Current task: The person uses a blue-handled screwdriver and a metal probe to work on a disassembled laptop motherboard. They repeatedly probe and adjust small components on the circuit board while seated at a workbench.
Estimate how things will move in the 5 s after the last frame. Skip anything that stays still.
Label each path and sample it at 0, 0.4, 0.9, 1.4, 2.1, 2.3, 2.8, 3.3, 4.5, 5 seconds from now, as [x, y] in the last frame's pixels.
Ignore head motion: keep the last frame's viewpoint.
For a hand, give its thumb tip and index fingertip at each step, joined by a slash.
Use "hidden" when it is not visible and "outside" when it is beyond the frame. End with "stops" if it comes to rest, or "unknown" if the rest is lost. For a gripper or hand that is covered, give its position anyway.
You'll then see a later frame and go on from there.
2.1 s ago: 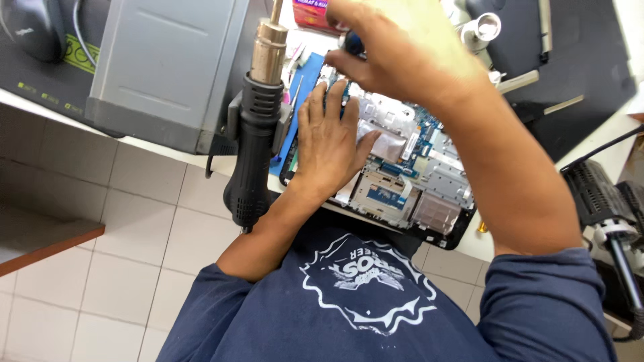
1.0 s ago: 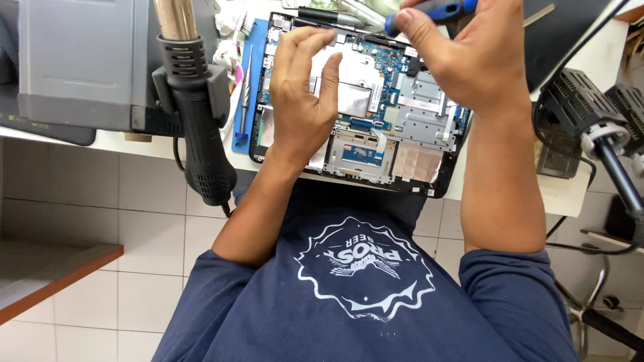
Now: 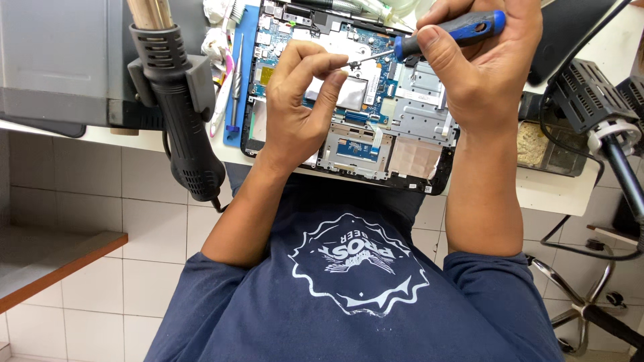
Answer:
blue-handled screwdriver: [418, 44] [416, 37] [391, 34] [380, 42] [359, 35] [358, 34] [351, 35] [348, 32] [330, 26] [332, 26]
white ribbon cable with blue tip: [417, 97] [417, 97] hidden hidden [402, 99] [410, 97] [449, 91] stops
left hand: [340, 71]/[347, 58] [340, 70]/[347, 63] [368, 74]/[372, 39] [365, 62]/[375, 58] [361, 54]/[371, 51] [359, 54]/[368, 53] [351, 53]/[361, 53] [349, 51]/[358, 49] [331, 48]/[342, 45] [333, 51]/[341, 46]
right hand: [423, 26]/outside [424, 21]/outside [366, 36]/[396, 20] [387, 84]/[386, 75] [398, 99]/[404, 96] [411, 100]/[419, 101] [364, 136]/[393, 137] [373, 135]/[389, 132] [378, 104]/[382, 83] [416, 84]/[416, 56]

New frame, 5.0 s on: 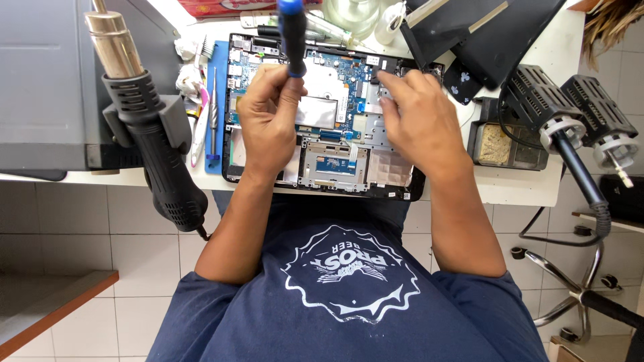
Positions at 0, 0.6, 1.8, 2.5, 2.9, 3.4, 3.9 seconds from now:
blue-handled screwdriver: [295, 55] [310, 72] [403, 112] [418, 118] [417, 114] [355, 89] [316, 72]
thin green metal probe (tweezers): [441, 122] [441, 122] [441, 122] [450, 115] [448, 118] [456, 116] [405, 109]
left hand: [299, 77]/[306, 72] [327, 89]/[330, 91] [413, 129]/[420, 114] [423, 135]/[432, 122] [424, 130]/[434, 118] [374, 105]/[377, 90] [332, 85]/[333, 68]
right hand: [382, 99]/[379, 74] [332, 122]/[329, 63] [444, 141]/[447, 129] [451, 144]/[445, 129] [451, 148]/[452, 127] [452, 139]/[453, 125] [402, 123]/[398, 90]

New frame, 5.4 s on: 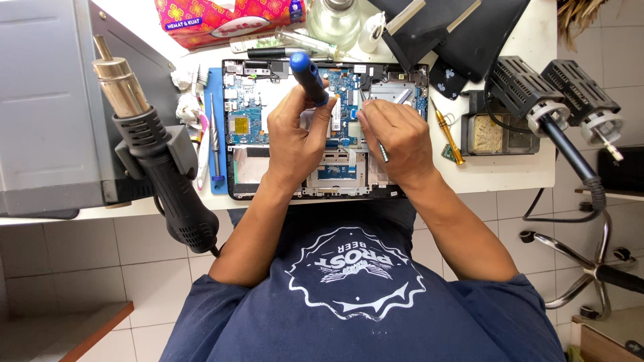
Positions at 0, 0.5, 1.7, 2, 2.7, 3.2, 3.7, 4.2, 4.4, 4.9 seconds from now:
blue-handled screwdriver: [314, 87] [314, 87] [309, 80] [301, 78] [304, 80] [313, 80] [311, 82] [312, 81] [309, 81] [314, 82]
thin green metal probe (tweezers): [374, 129] [379, 126] [372, 117] [372, 113] [370, 119] [373, 120] [374, 118] [374, 114] [365, 117] [366, 124]
left hand: [329, 99]/[329, 81] [329, 99]/[328, 80] [329, 94]/[327, 74] [322, 90]/[318, 71] [321, 92]/[318, 73] [329, 92]/[327, 76] stops
right hand: [359, 114]/[361, 109] [363, 113]/[365, 109] [358, 103]/[362, 98] [358, 103]/[362, 96] [357, 100]/[362, 101] [360, 102]/[365, 103] [360, 104]/[364, 99] [355, 103]/[362, 96] [349, 100]/[358, 96] [351, 98]/[362, 105]

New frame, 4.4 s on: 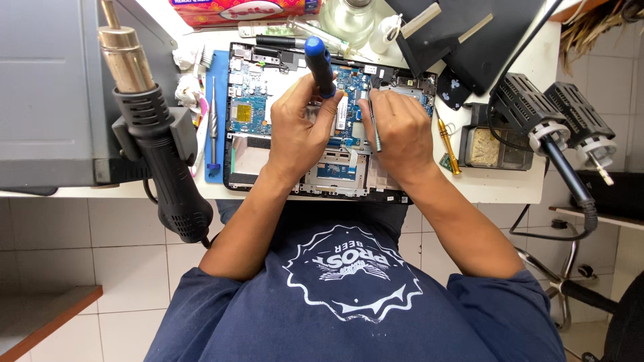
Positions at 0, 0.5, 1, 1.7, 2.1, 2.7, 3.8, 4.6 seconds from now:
blue-handled screwdriver: [323, 76] [328, 78] [327, 76] [324, 69] [294, 62] [281, 68] [277, 65] [300, 70]
thin green metal probe (tweezers): [373, 119] [373, 126] [380, 125] [407, 109] [383, 100] [371, 106] [383, 105] [391, 113]
left hand: [336, 91]/[335, 74] [337, 93]/[337, 75] [339, 92]/[337, 85] [339, 87]/[336, 78] [318, 79]/[313, 61] [306, 76]/[301, 60] [300, 75]/[295, 57] [320, 81]/[318, 61]
right hand: [359, 101]/[368, 98] [362, 98]/[371, 107] [369, 102]/[375, 108] [384, 87]/[383, 72] [374, 87]/[369, 75] [376, 103]/[356, 83] [372, 101]/[361, 86] [374, 106]/[369, 89]

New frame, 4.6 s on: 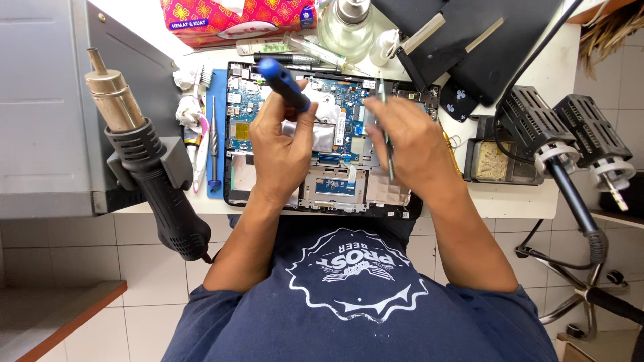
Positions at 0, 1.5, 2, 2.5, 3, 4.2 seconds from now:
blue-handled screwdriver: [290, 93] [288, 86] [290, 82] [294, 80] stops
thin green metal probe (tweezers): [386, 131] [384, 169] stops
right hand: [370, 124]/[364, 106] [352, 74]/[350, 69] [356, 81]/[354, 81] [358, 77]/[355, 78] [363, 80]/[361, 88] [364, 86]/[355, 86]

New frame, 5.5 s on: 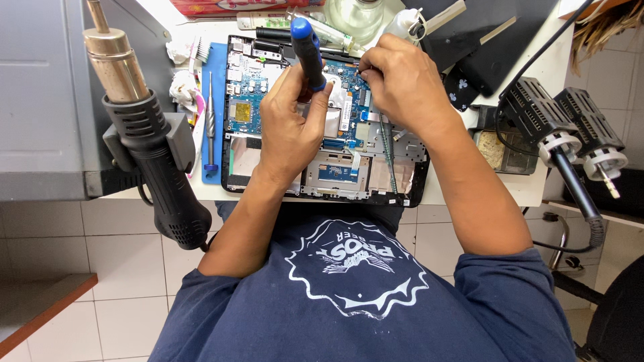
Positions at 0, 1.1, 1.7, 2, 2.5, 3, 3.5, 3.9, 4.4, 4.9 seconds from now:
left hand: [328, 84]/[325, 76] [328, 83]/[324, 76] [326, 85]/[323, 77] [326, 84]/[323, 79] [327, 86]/[324, 83] [327, 86]/[325, 78] [327, 85]/[325, 81] [326, 86]/[323, 82] [325, 86]/[322, 78] [310, 90]/[306, 71]
right hand: [365, 72]/[365, 73] [362, 66]/[363, 64] [365, 67]/[369, 68] [364, 66]/[366, 68] [371, 71]/[360, 63] [362, 72]/[360, 60] [361, 60]/[362, 63] [365, 62]/[367, 62] [364, 63]/[363, 68] [372, 74]/[358, 64]

